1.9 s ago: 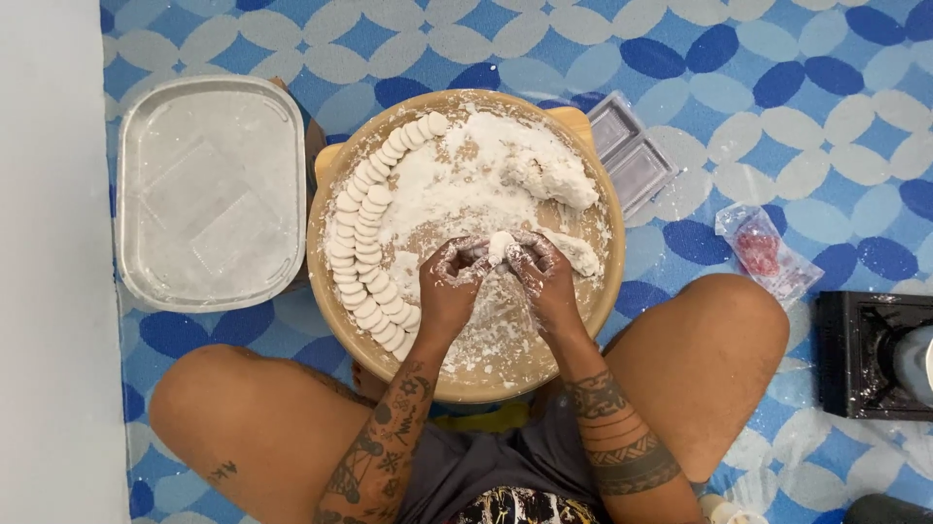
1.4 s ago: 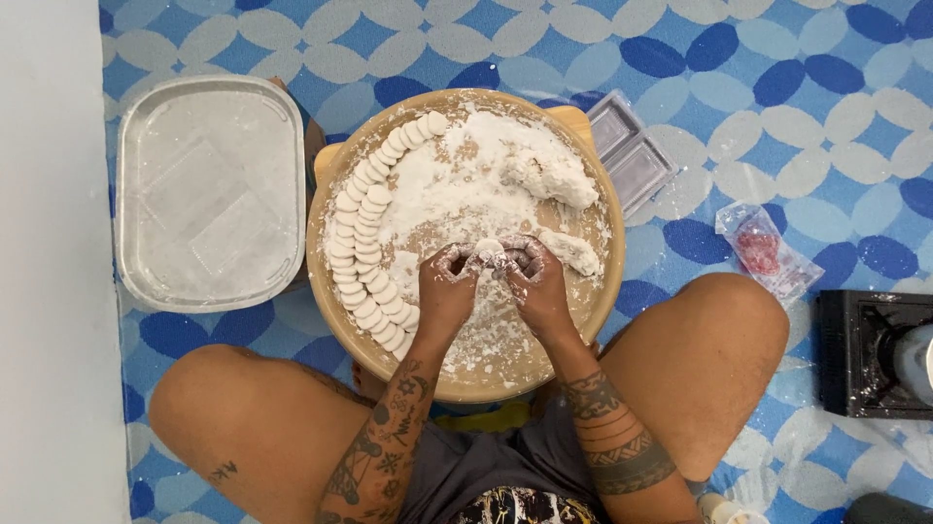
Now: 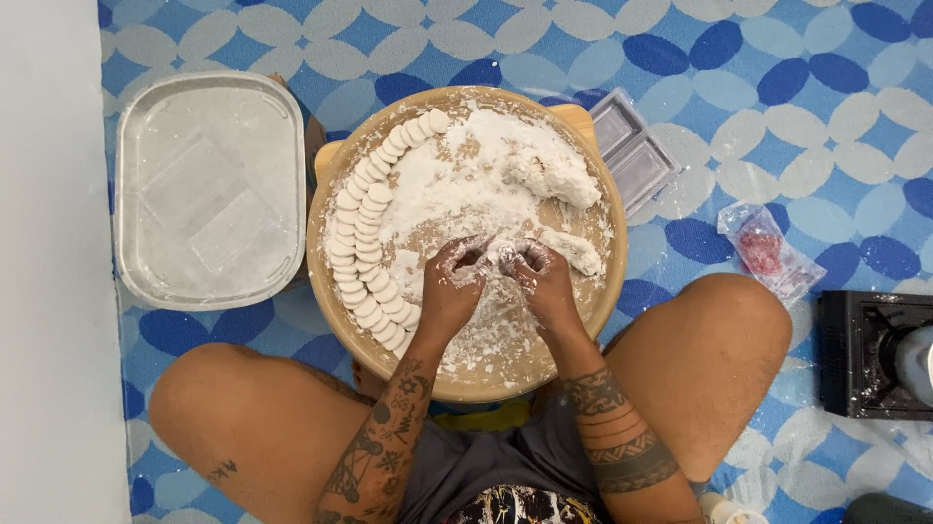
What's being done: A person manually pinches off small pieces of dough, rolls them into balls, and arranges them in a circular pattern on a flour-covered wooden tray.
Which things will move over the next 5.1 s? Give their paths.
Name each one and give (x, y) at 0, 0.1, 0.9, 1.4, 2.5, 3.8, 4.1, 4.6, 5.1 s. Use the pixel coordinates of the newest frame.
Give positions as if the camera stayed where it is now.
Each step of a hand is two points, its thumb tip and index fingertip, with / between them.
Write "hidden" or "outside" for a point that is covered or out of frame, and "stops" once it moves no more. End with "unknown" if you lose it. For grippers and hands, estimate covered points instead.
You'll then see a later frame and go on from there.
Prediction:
small white dough disc: (497, 250) (503, 249) (503, 252) (497, 248) (382, 188) stops
small floury dough log: (573, 250) (573, 250) (573, 250) (573, 250) (562, 253) (574, 249) (557, 248) (554, 241) (573, 255)
left hand: (494, 263)/(488, 244) (497, 262)/(487, 237) (498, 259)/(483, 237) (476, 260)/(473, 246) (377, 196)/(367, 179) (539, 273)/(551, 248) (531, 276)/(535, 231) (528, 284)/(521, 226) (467, 279)/(471, 256)
right hand: (508, 254)/(508, 254) (515, 250)/(513, 253) (510, 253)/(508, 251) (515, 269)/(513, 256) (568, 273)/(580, 253) (584, 253)/(588, 242) (566, 264)/(575, 241) (555, 238)/(548, 237) (488, 259)/(483, 249)

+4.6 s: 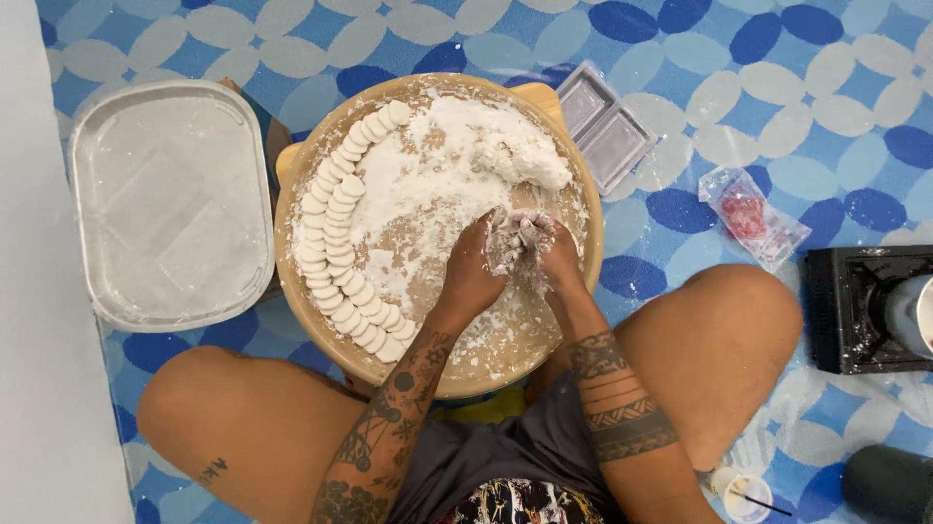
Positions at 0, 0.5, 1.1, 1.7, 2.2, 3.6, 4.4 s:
small floury dough log: (525, 226) (545, 238) (545, 238) (526, 231) (525, 229) (544, 238) (530, 234)
small white dough piece: hidden (449, 252) (451, 263) (431, 260) (429, 262) (465, 261) (411, 254)
left hand: (502, 271)/(491, 213) (440, 272)/(442, 248) (446, 273)/(443, 252) (433, 274)/(430, 258) (433, 269)/(426, 255) (449, 292)/(447, 253) (424, 254)/(419, 243)
right hand: (528, 221)/(522, 221) (460, 249)/(455, 240) (460, 260)/(453, 258) (525, 253)/(543, 223) (530, 250)/(543, 230) (478, 262)/(475, 260) (520, 242)/(524, 235)

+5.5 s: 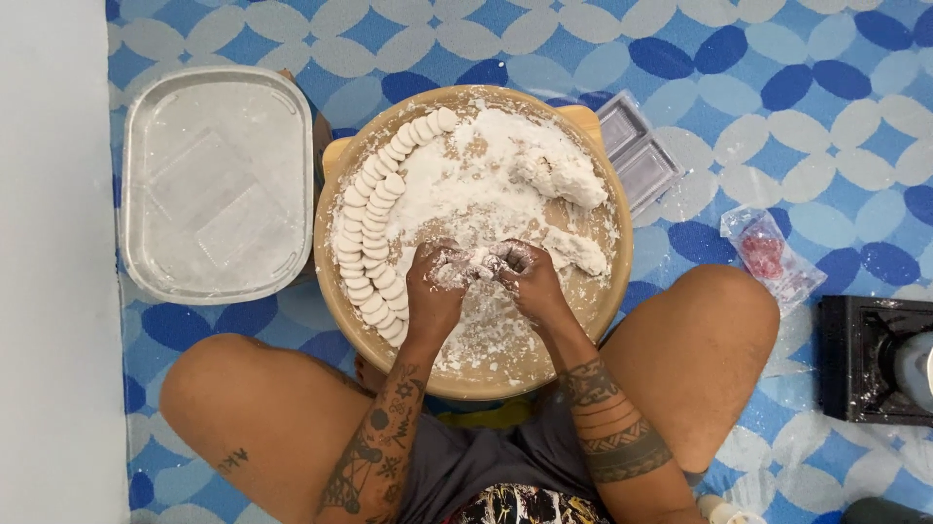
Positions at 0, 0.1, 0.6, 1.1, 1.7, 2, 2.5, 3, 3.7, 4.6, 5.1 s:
left hand: (470, 278)/(458, 264) (468, 275)/(456, 264) (472, 282)/(469, 269) (467, 270)/(471, 261) (478, 270)/(475, 264) (481, 281)/(466, 256) (466, 273)/(458, 262) (476, 281)/(466, 263) (485, 277)/(479, 262) (483, 275)/(476, 263) (463, 271)/(461, 256)

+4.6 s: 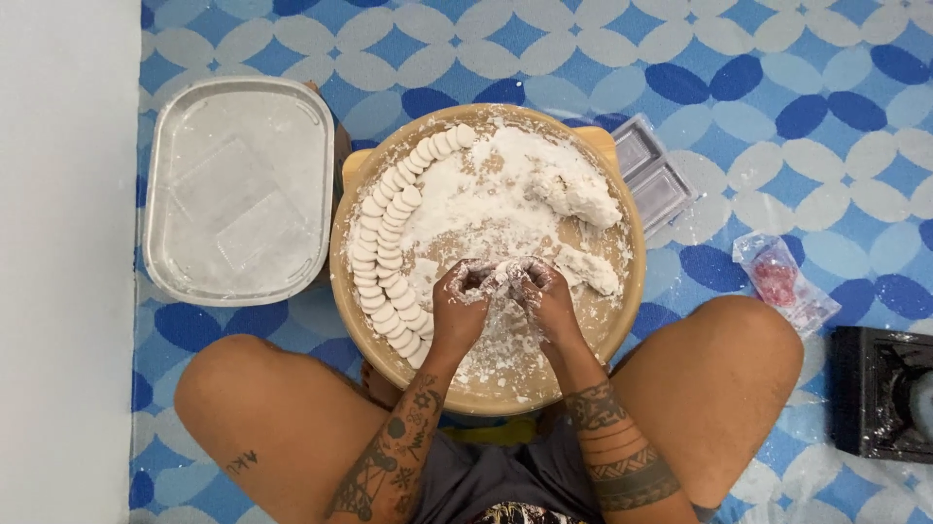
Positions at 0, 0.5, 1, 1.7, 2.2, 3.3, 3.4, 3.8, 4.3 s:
small white dough piece: (506, 272) (493, 269) (504, 265) (495, 274) (513, 276) (505, 269) (504, 273) (486, 260) (498, 266)
left hand: (497, 289)/(491, 276) (477, 285)/(476, 269) (485, 298)/(480, 275) (484, 283)/(479, 275) (488, 303)/(485, 283) (495, 293)/(486, 269) (495, 295)/(487, 276) (466, 288)/(465, 279) (484, 283)/(480, 265)
right hand: (517, 271)/(515, 270) (512, 284)/(513, 273) (516, 273)/(514, 261) (497, 280)/(502, 275) (518, 276)/(514, 271) (514, 287)/(512, 273) (513, 279)/(515, 266) (502, 278)/(505, 257) (502, 282)/(507, 266)

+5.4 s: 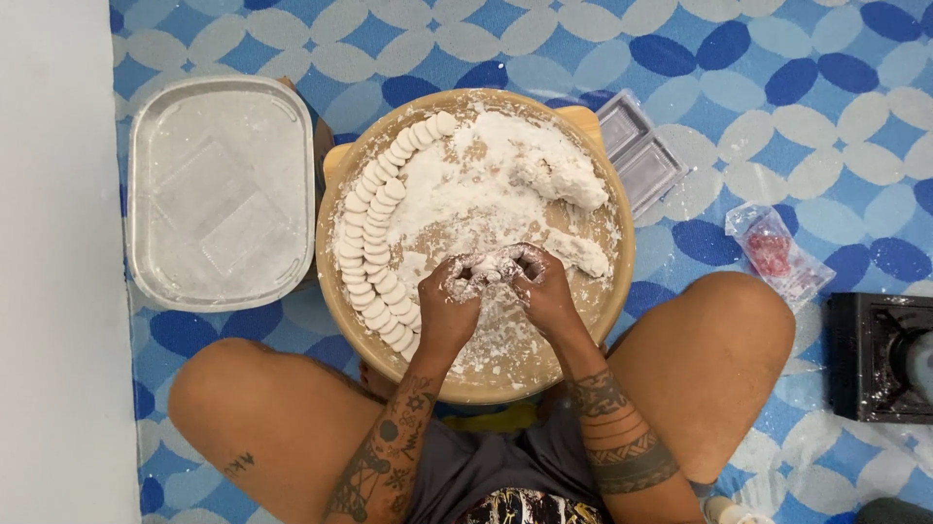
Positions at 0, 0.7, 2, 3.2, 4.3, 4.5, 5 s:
small white dough piece: (493, 266) (482, 266) (484, 260) (493, 261) (479, 251) (479, 252) (489, 258)
left hand: (485, 284)/(474, 269) (472, 283)/(467, 272) (472, 289)/(468, 280) (474, 287)/(471, 268) (468, 285)/(454, 271) (469, 281)/(456, 267) (480, 288)/(469, 267)
right hand: (502, 267)/(501, 262) (508, 261)/(492, 278) (498, 271)/(494, 260) (519, 261)/(522, 236) (498, 267)/(504, 245) (501, 269)/(506, 249) (505, 268)/(511, 241)

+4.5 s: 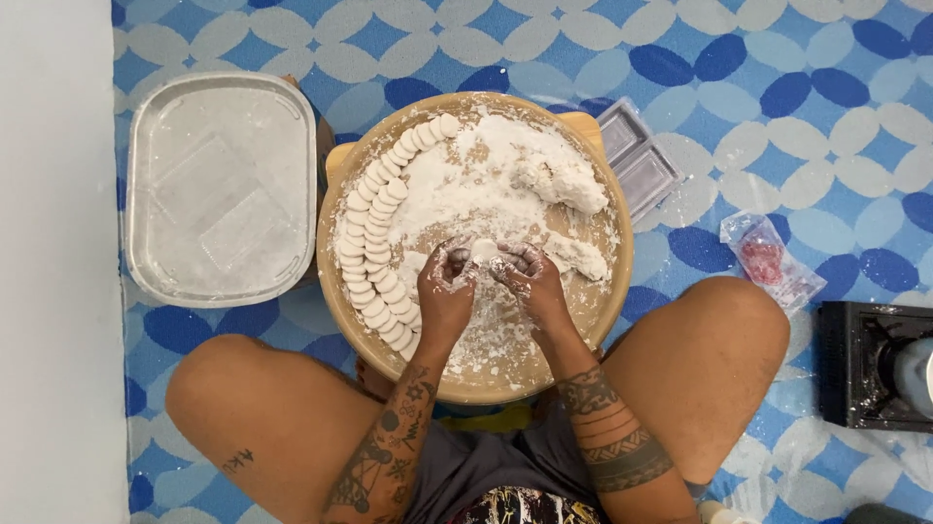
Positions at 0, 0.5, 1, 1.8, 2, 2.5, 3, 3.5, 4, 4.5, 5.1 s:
small white dough piece: (484, 252) (494, 258) (480, 258) (489, 264) (490, 266) (487, 263) (488, 257) (492, 263) (495, 255) (486, 262) (490, 270)
left hand: (474, 280)/(461, 266) (485, 287)/(475, 266) (474, 286)/(465, 270) (473, 282)/(473, 280) (476, 273)/(478, 272) (478, 279)/(476, 275) (477, 277)/(474, 269) (486, 278)/(484, 270) (485, 283)/(480, 264) (484, 276)/(474, 260) (480, 293)/(470, 274)

